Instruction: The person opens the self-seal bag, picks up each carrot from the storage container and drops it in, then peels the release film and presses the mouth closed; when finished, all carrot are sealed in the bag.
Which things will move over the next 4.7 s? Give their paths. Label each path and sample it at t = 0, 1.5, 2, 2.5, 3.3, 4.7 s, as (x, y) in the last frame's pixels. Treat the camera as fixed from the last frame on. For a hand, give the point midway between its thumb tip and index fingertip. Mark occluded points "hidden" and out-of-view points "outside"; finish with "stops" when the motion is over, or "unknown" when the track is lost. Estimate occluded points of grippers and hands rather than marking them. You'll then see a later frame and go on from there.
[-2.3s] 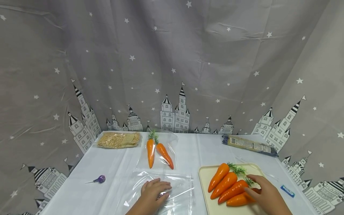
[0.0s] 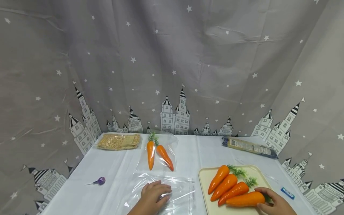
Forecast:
orange toy carrot: (248, 199) (219, 192) (209, 192) (197, 192) (184, 195) (176, 199)
right hand: (246, 195) (221, 190) (210, 190) (197, 189) (183, 192) (175, 198)

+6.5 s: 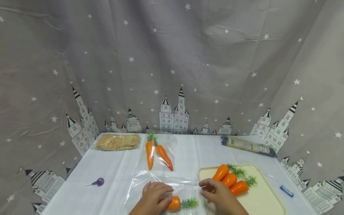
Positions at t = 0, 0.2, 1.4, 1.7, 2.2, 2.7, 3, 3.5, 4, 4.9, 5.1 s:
red-orange toy carrot: (238, 189) (238, 189) (235, 192) (235, 191) (236, 194) (236, 195) (235, 195) (234, 195) (229, 191) (208, 188) (205, 188)
right hand: (193, 188) (205, 185) (237, 187) (235, 186) (233, 188) (233, 190) (233, 192) (233, 192) (229, 187) (210, 183) (207, 184)

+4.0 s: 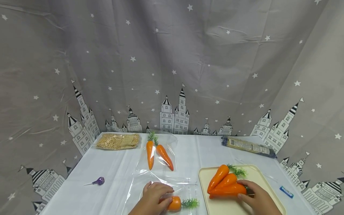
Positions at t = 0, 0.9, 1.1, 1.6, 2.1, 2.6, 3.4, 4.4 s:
red-orange toy carrot: (230, 191) (209, 187) (206, 187) (199, 187) (190, 187) (183, 187) (178, 188) (173, 193)
right hand: (229, 188) (210, 183) (207, 184) (198, 183) (190, 184) (181, 184) (175, 187) (169, 192)

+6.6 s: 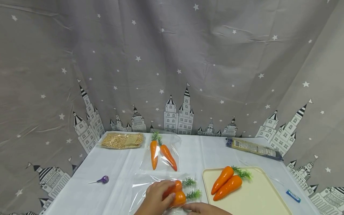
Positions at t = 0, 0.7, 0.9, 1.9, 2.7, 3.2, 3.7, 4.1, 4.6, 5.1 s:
clear self-seal plastic bag: (166, 195) (167, 195) (171, 197) (176, 199) (177, 199) (180, 193) (184, 189) (185, 186) (185, 184) (185, 183)
orange toy carrot: (178, 199) (180, 196) (182, 198) (184, 199) (184, 199) (187, 195) (194, 192) (194, 185) stops
red-orange toy carrot: (175, 188) (173, 188) (174, 190) (173, 197) (174, 197) (176, 193) (182, 191) (183, 184) (183, 182) (179, 182)
left hand: (171, 188) (170, 187) (170, 192) (160, 174) (161, 179) (162, 173) (161, 169) (160, 167) (158, 165) (160, 163)
right hand: (178, 211) (184, 194) (186, 189) (192, 186) (195, 186) (201, 180) (207, 172) (208, 167) (209, 163) (208, 163)

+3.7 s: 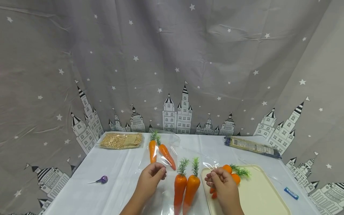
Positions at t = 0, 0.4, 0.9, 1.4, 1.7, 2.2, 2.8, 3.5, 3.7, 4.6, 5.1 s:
orange toy carrot: (191, 191) (192, 183) (192, 182) (192, 182) (185, 182) (185, 183) (184, 182) (183, 182) (182, 181) hidden hidden
red-orange toy carrot: (180, 190) (181, 183) (181, 181) (177, 181) (174, 182) (172, 180) (172, 181) (171, 182) stops
left hand: (159, 168) (157, 166) (156, 164) (157, 162) (158, 158) (156, 151) (156, 150) (158, 151) (157, 151) (161, 152) (163, 154)
right hand: (204, 171) (205, 166) (206, 161) (205, 162) (204, 163) (204, 164) (205, 161) (196, 151) (178, 157) (159, 153) (162, 152)

